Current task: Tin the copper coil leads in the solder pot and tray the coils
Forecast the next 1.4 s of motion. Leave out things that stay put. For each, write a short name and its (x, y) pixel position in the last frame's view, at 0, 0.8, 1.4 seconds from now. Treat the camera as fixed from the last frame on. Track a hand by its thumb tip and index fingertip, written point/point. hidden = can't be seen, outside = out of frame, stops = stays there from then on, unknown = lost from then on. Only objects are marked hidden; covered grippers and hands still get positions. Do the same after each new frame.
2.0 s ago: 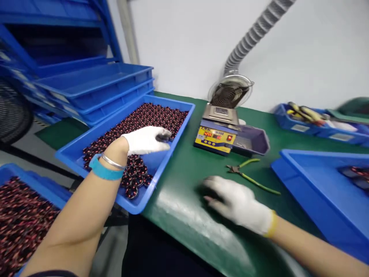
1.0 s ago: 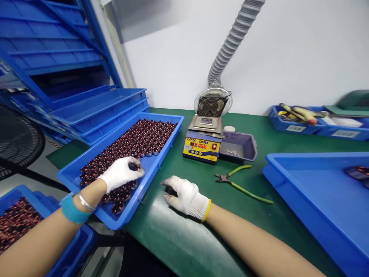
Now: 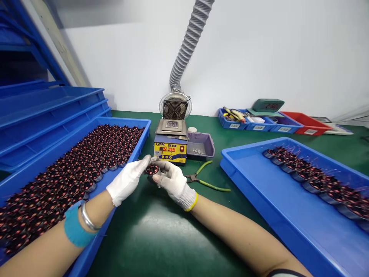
copper coil with wire leads: (153, 170) (184, 108) (172, 110)
left hand: (153, 157)/(160, 159) (161, 176)/(159, 176) (161, 178)/(159, 180)
right hand: (152, 177)/(154, 164) (180, 107)/(181, 110) (169, 108)/(176, 104)

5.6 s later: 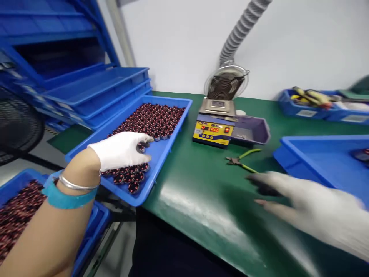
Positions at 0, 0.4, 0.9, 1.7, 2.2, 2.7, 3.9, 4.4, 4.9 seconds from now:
copper coil with wire leads: hidden hidden hidden hidden hidden (131, 173) (125, 174) (125, 162) (208, 147)
left hand: (153, 158)/(156, 140) (134, 189)/(134, 159) (148, 179)/(142, 148) (136, 181)/(124, 169) (139, 164)/(129, 161) (136, 177)/(128, 173) (117, 170)/(114, 159) (137, 169)/(131, 164) (217, 152)/(200, 134)
right hand: (244, 190)/(234, 175) (181, 180)/(175, 167) (186, 179)/(180, 165) (186, 178)/(180, 165) (185, 178)/(179, 165) (186, 178)/(180, 165) (186, 178)/(180, 166) (186, 177)/(179, 165) (205, 155)/(206, 140)

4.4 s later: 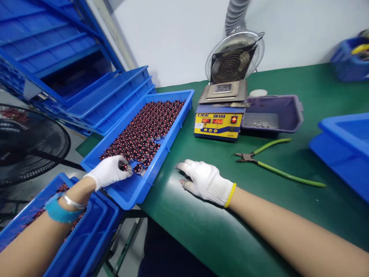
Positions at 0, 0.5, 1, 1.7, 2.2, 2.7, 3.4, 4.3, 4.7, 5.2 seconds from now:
copper coil with wire leads: (123, 165) (199, 146) (190, 153) (194, 150) (196, 150) (191, 152) (242, 64) (220, 67) (220, 65) (221, 63)
left hand: (133, 172)/(130, 167) (208, 151)/(191, 130) (189, 137)/(198, 134) (179, 130)/(177, 132) (194, 142)/(189, 136) (168, 123)/(167, 124) (196, 176)/(196, 168) (196, 174)/(197, 167) stops
right hand: (183, 179)/(177, 166) (196, 155)/(197, 138) (185, 161)/(189, 146) (189, 156)/(196, 143) (191, 156)/(196, 144) (186, 160)/(194, 147) (234, 68)/(239, 68) (215, 64)/(232, 57) (215, 69)/(231, 58) (216, 64)/(233, 52)

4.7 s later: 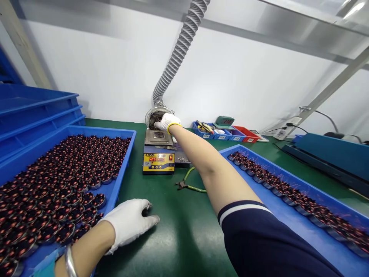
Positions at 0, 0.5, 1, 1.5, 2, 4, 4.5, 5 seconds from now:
copper coil with wire leads: (157, 121) (158, 120) (158, 121) (159, 118) (165, 120) outside hidden hidden
right hand: (155, 122)/(162, 118) (155, 120)/(163, 116) (155, 121)/(164, 118) (156, 119)/(163, 115) (162, 123)/(169, 119) (357, 228)/(359, 212) unknown

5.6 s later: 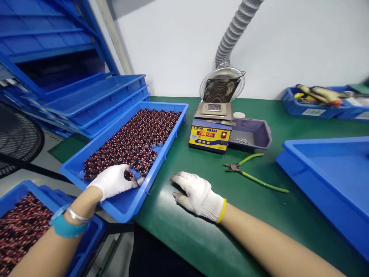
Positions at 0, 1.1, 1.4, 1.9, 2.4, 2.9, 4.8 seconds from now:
copper coil with wire leads: (128, 175) (235, 114) (207, 128) (188, 152) (224, 111) (218, 85) (225, 86)
left hand: (139, 178)/(131, 177) (201, 174)/(192, 159) (197, 150)/(193, 133) (180, 135)/(190, 129) (196, 156)/(195, 150) (196, 176)/(195, 168) (197, 176)/(194, 166)
right hand: (177, 193)/(171, 179) (240, 109)/(239, 104) (206, 134)/(213, 119) (186, 164)/(194, 148) (219, 111)/(223, 104) (212, 84)/(224, 77) (221, 83)/(225, 78)

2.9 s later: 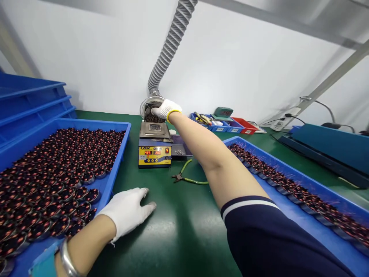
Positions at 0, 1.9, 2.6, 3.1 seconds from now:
copper coil with wire leads: (156, 110) (161, 111) (164, 110) (166, 109)

